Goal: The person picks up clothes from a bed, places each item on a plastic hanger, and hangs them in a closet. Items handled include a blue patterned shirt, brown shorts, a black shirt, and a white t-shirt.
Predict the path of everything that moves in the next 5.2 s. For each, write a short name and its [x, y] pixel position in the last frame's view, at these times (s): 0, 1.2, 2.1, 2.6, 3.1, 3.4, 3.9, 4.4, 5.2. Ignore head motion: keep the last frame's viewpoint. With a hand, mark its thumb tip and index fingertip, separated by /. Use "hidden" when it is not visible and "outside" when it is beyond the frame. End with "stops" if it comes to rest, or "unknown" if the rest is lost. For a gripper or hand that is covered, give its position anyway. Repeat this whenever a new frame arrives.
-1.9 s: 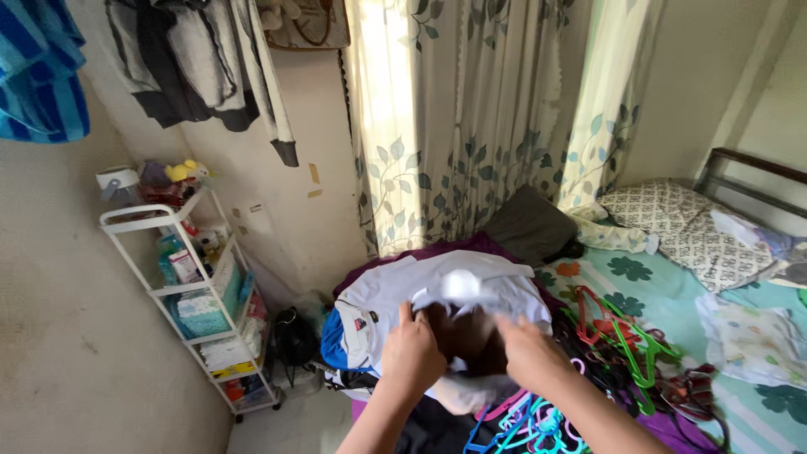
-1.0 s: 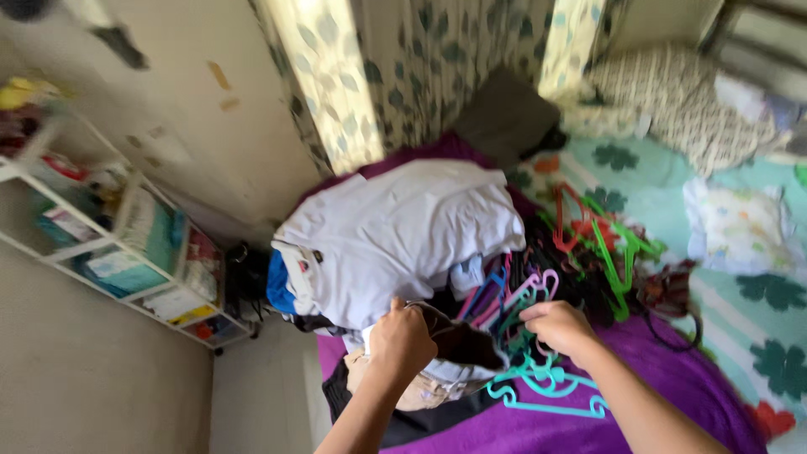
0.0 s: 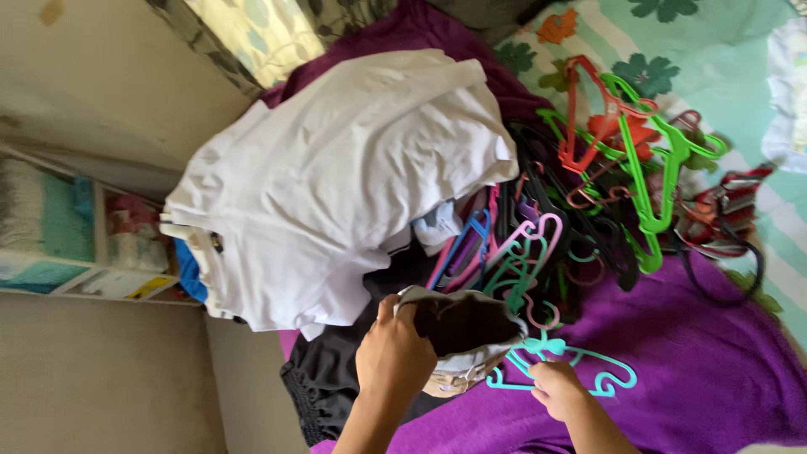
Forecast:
brown shorts with grey waistband: [462, 340] [244, 411] [114, 418] [120, 408] hidden hidden outside outside hidden
left hand: [414, 341]/[412, 304] [127, 353]/[151, 272] outside outside unknown
right hand: [533, 369]/[537, 366] [469, 57]/[412, 132] unknown

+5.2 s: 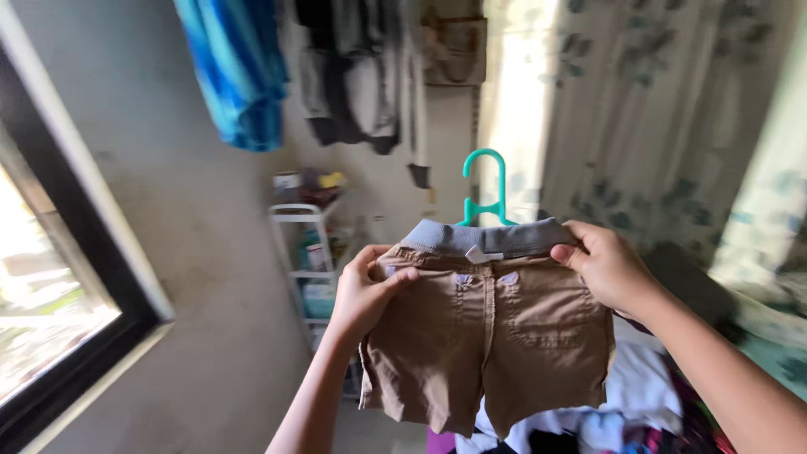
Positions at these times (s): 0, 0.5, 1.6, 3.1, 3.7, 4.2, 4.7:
brown shorts with grey waistband: [487, 322] [398, 292] hidden hidden hidden hidden hidden
teal plastic hanger: [485, 208] [407, 161] hidden hidden hidden hidden hidden
left hand: [413, 276]/[399, 259] [240, 354]/[254, 358] unknown
right hand: [553, 246]/[551, 241] [472, 215]/[462, 207] unknown

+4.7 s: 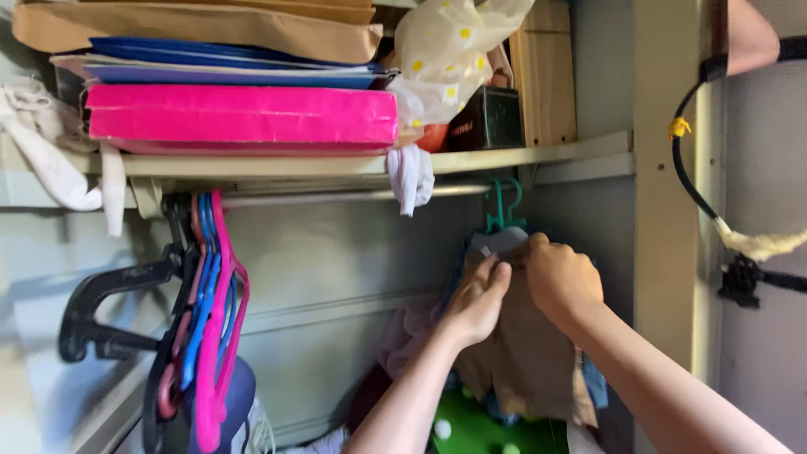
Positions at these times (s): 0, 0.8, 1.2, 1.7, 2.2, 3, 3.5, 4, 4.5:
brown shorts with grey waistband: [523, 340] [477, 443] [477, 443] hidden hidden hidden hidden hidden hidden
teal plastic hanger: [499, 217] [475, 247] hidden hidden hidden hidden hidden hidden hidden
left hand: [506, 266]/[491, 251] outside unknown
right hand: [536, 260]/[539, 249] outside unknown

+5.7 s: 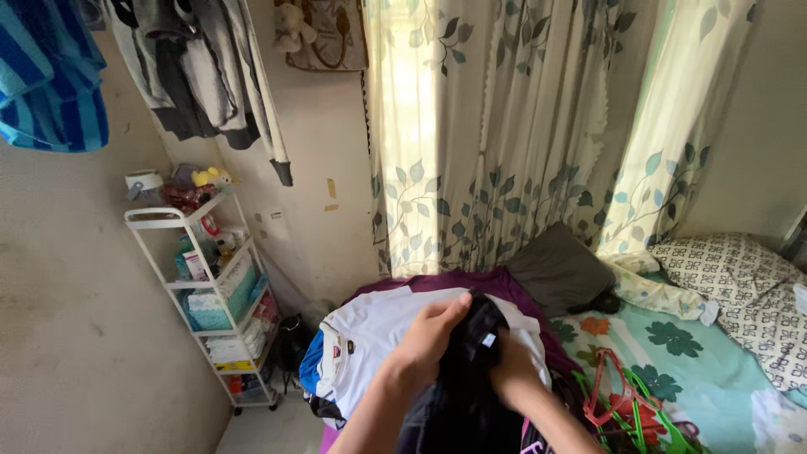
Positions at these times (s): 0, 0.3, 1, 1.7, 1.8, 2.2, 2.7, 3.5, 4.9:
black garment: [464, 385] [460, 363] [455, 357] [449, 388] [445, 385] [422, 402] [423, 396] [485, 390] [390, 399]
left hand: [466, 299]/[482, 320] [409, 285]/[434, 291] [414, 401]/[406, 411] [409, 360]/[445, 357] [408, 350]/[443, 349] [383, 358]/[411, 360] [369, 347]/[388, 358] unknown
right hand: [485, 357]/[477, 330] [465, 373]/[458, 359] [477, 279]/[465, 284] [482, 371]/[477, 372] [462, 392]/[453, 402] [450, 377]/[429, 390] [481, 309]/[517, 289] [452, 299]/[451, 299] [448, 375]/[454, 364]

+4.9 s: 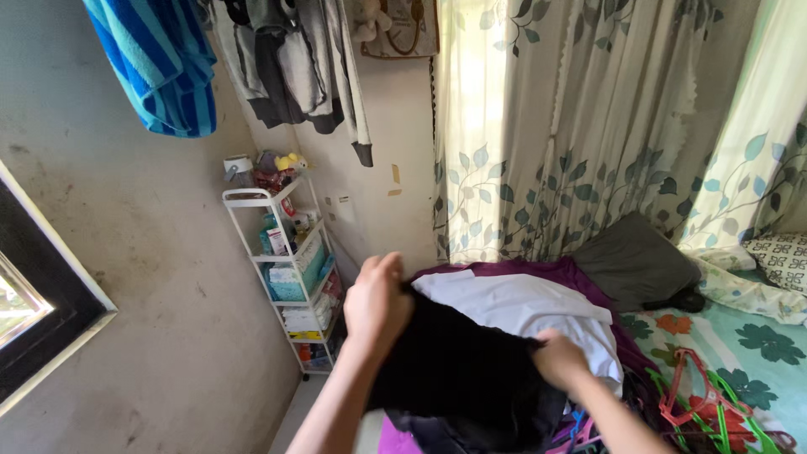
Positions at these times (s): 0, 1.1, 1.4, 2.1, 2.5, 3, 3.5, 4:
black garment: [460, 372] [462, 413] [461, 448] [473, 440] [475, 436] [486, 425] [501, 367] [494, 351]
blue plastic hanger: hidden hidden hidden outside outside [596, 437] [652, 396] [638, 295]
left hand: [400, 289]/[408, 274] [382, 362]/[392, 344] [408, 379]/[417, 364] [464, 414]/[464, 401] [463, 408]/[462, 406] [452, 393]/[461, 387] [465, 323]/[470, 311] [458, 287]/[463, 273]
right hand: [521, 353]/[526, 344] [545, 379]/[543, 362] [537, 424]/[532, 413] outside outside outside/[591, 453] [630, 419]/[639, 418] [648, 338]/[644, 332]

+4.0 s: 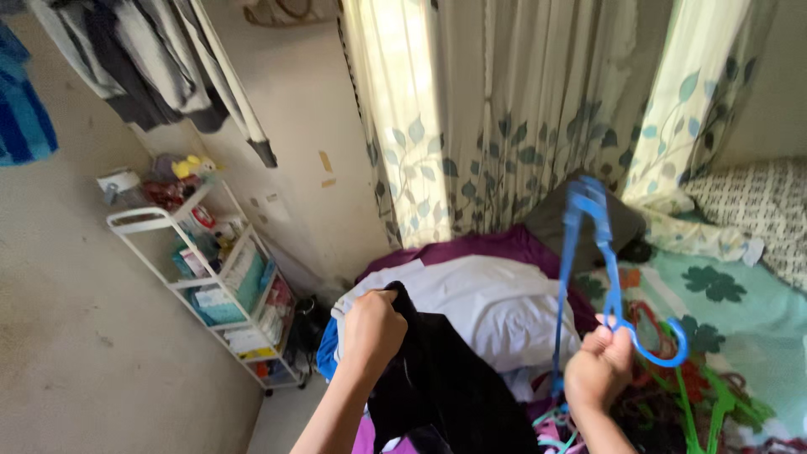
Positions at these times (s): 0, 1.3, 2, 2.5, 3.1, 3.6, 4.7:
black garment: [441, 385] [430, 354] [427, 369] [421, 380] [392, 374] [388, 364] [370, 379]
blue plastic hanger: [595, 284] [437, 280] [412, 293] [396, 298] [436, 332] [438, 333] [410, 369]
left hand: [390, 312]/[395, 291] [319, 318]/[345, 276] [359, 302]/[370, 284] [398, 337]/[384, 333] [378, 298]/[374, 284] [373, 274]/[384, 274] [361, 287]/[358, 268]
right hand: [609, 333]/[604, 325] [477, 280]/[456, 270] [444, 287]/[432, 287] [434, 283]/[419, 296] [443, 315]/[439, 306] [431, 319]/[435, 326] [459, 373]/[453, 327]

